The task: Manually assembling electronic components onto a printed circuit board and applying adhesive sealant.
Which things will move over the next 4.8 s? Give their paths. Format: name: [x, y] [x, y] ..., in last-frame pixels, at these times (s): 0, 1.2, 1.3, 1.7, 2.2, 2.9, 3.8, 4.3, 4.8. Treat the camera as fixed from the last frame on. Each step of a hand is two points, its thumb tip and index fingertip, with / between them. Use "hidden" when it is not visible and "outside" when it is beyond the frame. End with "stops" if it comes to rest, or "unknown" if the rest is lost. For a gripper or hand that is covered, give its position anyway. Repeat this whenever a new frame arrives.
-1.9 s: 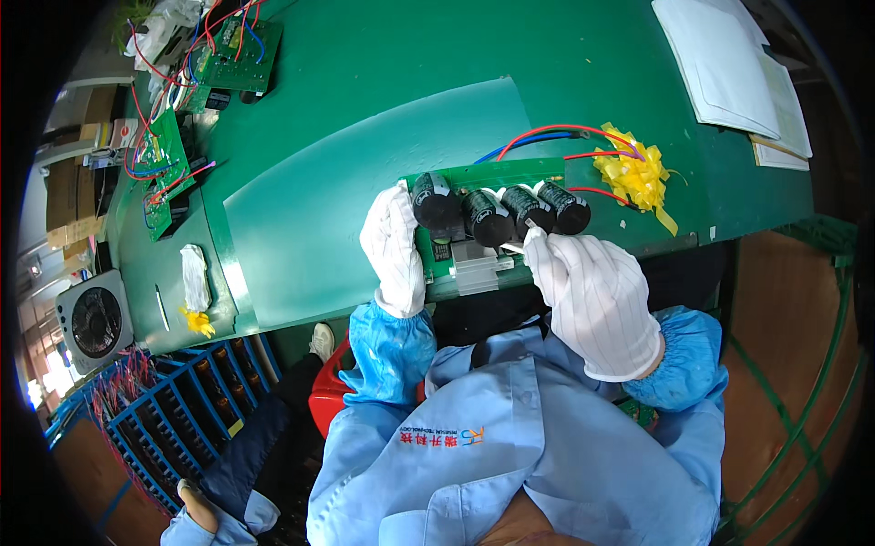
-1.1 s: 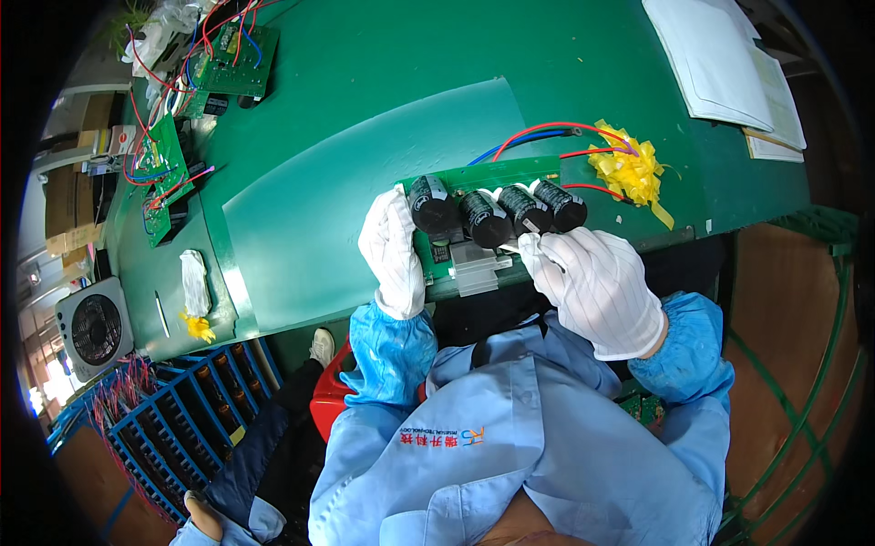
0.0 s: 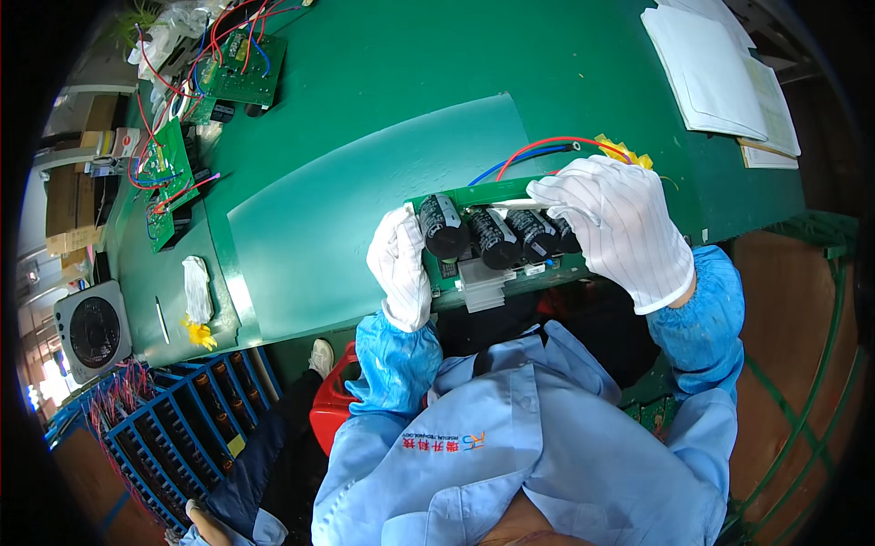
green circuit board with four black capacitors: [498, 239] [487, 224] [474, 207] [421, 194] [438, 202] [464, 217] [480, 221] [487, 221] [480, 225]
small white-handled brush with black bristles: [526, 205] [680, 222] [682, 225] [683, 230] [623, 216] [586, 214] [605, 212] [613, 210] [610, 219]
left hand: [403, 224]/[411, 207] [487, 165]/[459, 167] [472, 133]/[438, 140] [394, 105]/[372, 117] [340, 180]/[344, 154] [369, 193]/[388, 179] [341, 194]/[411, 181] [352, 192]/[416, 185] [384, 202]/[405, 185]
right hand: [567, 205]/[550, 190] [687, 244]/[680, 211] [691, 250]/[683, 216] [693, 254]/[682, 223] [602, 231]/[580, 205] [557, 229]/[550, 203] [577, 227]/[564, 195] [584, 227]/[568, 196] [576, 216]/[568, 202]

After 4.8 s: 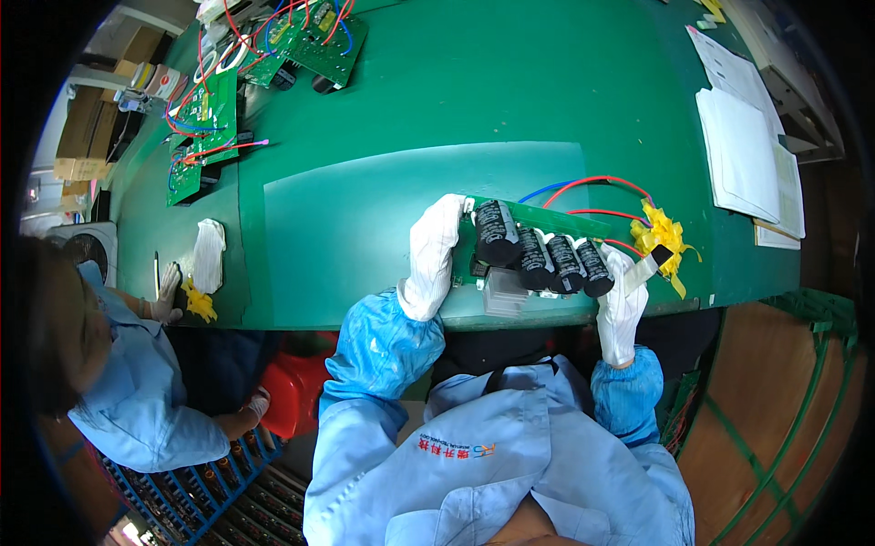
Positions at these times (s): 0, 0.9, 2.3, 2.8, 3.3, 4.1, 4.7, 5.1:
green circuit board with four black capacitors: [530, 257] [525, 255] [522, 240] stops
small white-handled brush with black bristles: [640, 273] [633, 276] [635, 265] [637, 264] [637, 264] [613, 304] [588, 295] [595, 294]
left hand: [452, 215]/[469, 203] [446, 210]/[458, 195] [455, 191]/[473, 187] [453, 189]/[474, 189] [455, 190]/[475, 186] [453, 198]/[462, 176] [458, 194]/[467, 172] [458, 190]/[467, 172]
right hand: [612, 265]/[605, 251] [596, 281]/[605, 250] [601, 279]/[605, 248] [601, 280]/[607, 246] [601, 278]/[606, 246] [610, 321]/[622, 289] [607, 314]/[603, 283] [615, 315]/[610, 284]

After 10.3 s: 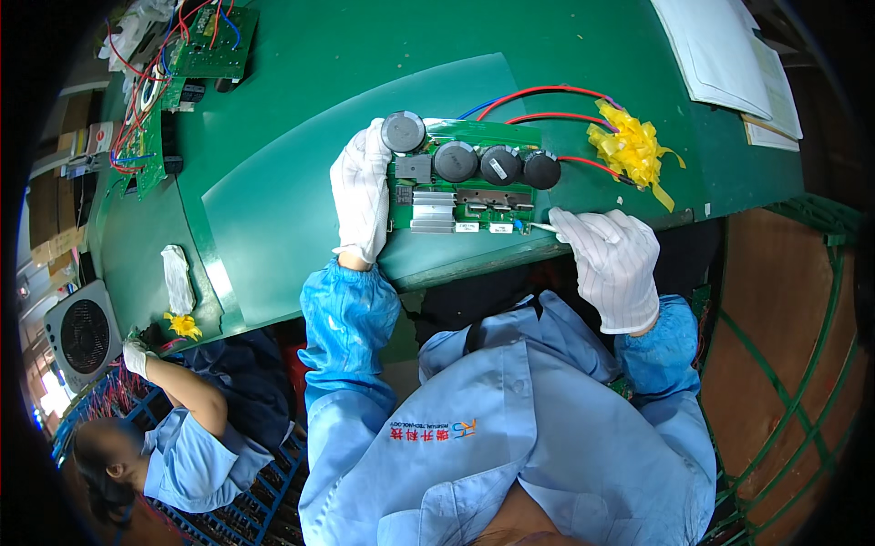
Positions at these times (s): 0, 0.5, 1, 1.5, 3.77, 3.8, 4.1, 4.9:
small white-handled brush with black bristles: [550, 228] [549, 225] [555, 219] [582, 277] [573, 289] [573, 289] [561, 298] [524, 307]
right hand: [581, 239]/[563, 212] [580, 232]/[566, 213] [591, 229]/[573, 202] [555, 249]/[548, 227] [553, 247]/[546, 225] [553, 248]/[545, 226] [543, 255]/[533, 229] [507, 264]/[494, 228]

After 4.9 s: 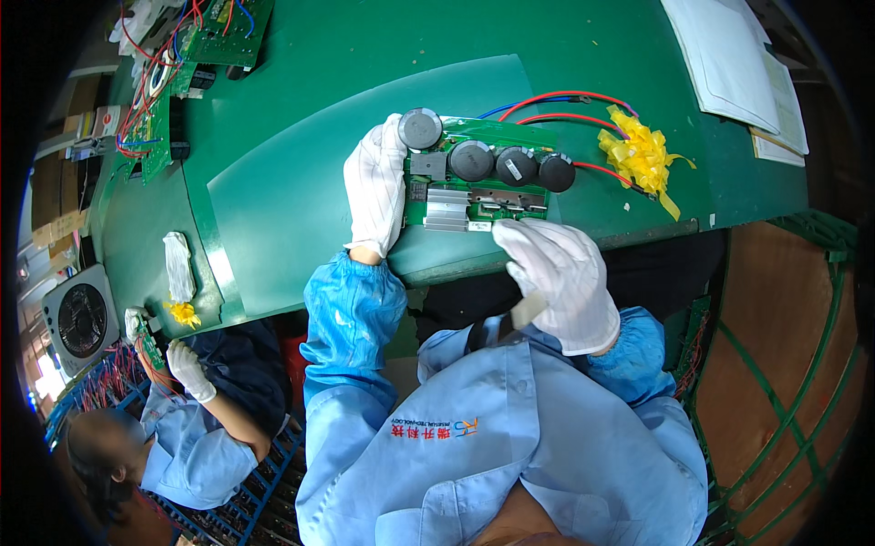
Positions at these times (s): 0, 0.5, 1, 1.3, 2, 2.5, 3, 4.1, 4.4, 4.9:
small white-handled brush with black bristles: [529, 308] [530, 276] [548, 237] [533, 224] [531, 221] [531, 222] [531, 228] [525, 294] [523, 266] [536, 292]
right hand: [514, 264]/[503, 229] [535, 256]/[528, 222] [556, 249]/[559, 213] [562, 248]/[546, 212] [566, 245]/[544, 215] [566, 245]/[543, 216] [559, 242]/[544, 216] [527, 259]/[508, 208] [534, 251]/[509, 208] [547, 253]/[533, 213]

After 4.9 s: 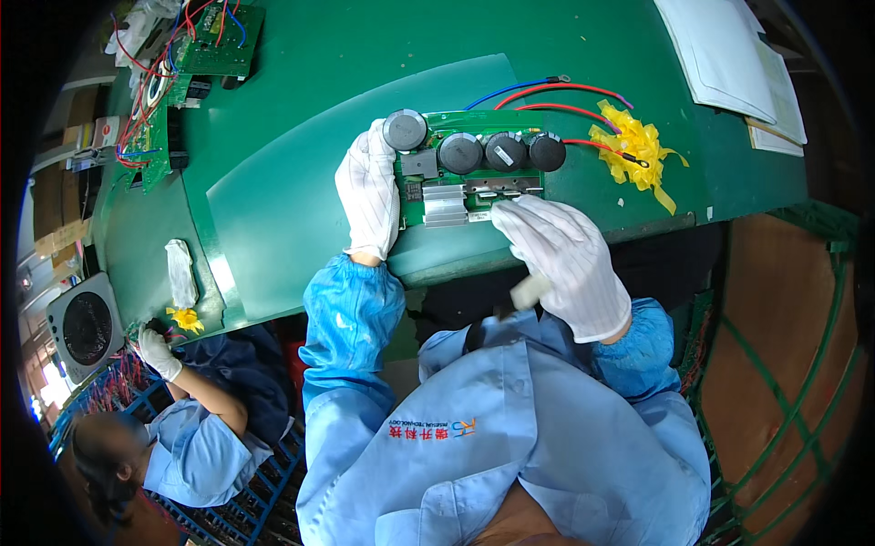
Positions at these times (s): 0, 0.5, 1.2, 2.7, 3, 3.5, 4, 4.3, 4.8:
small white-handled brush with black bristles: [529, 291] [525, 231] [510, 227] [596, 229] [586, 259] [626, 212] [625, 227] [583, 220] [610, 217]
left hand: [379, 133]/[392, 130] [380, 128]/[394, 130] [381, 131]/[390, 128] [371, 151]/[375, 136] [370, 149]/[373, 135] [371, 150]/[375, 133] [374, 129]/[385, 127] stops
right hand: [539, 252]/[522, 212] [532, 224]/[534, 178] [519, 223]/[506, 180] [576, 206]/[565, 198] [552, 229]/[539, 195] [606, 208]/[596, 189] [601, 208]/[593, 188] [586, 204]/[573, 181] [598, 209]/[592, 184]

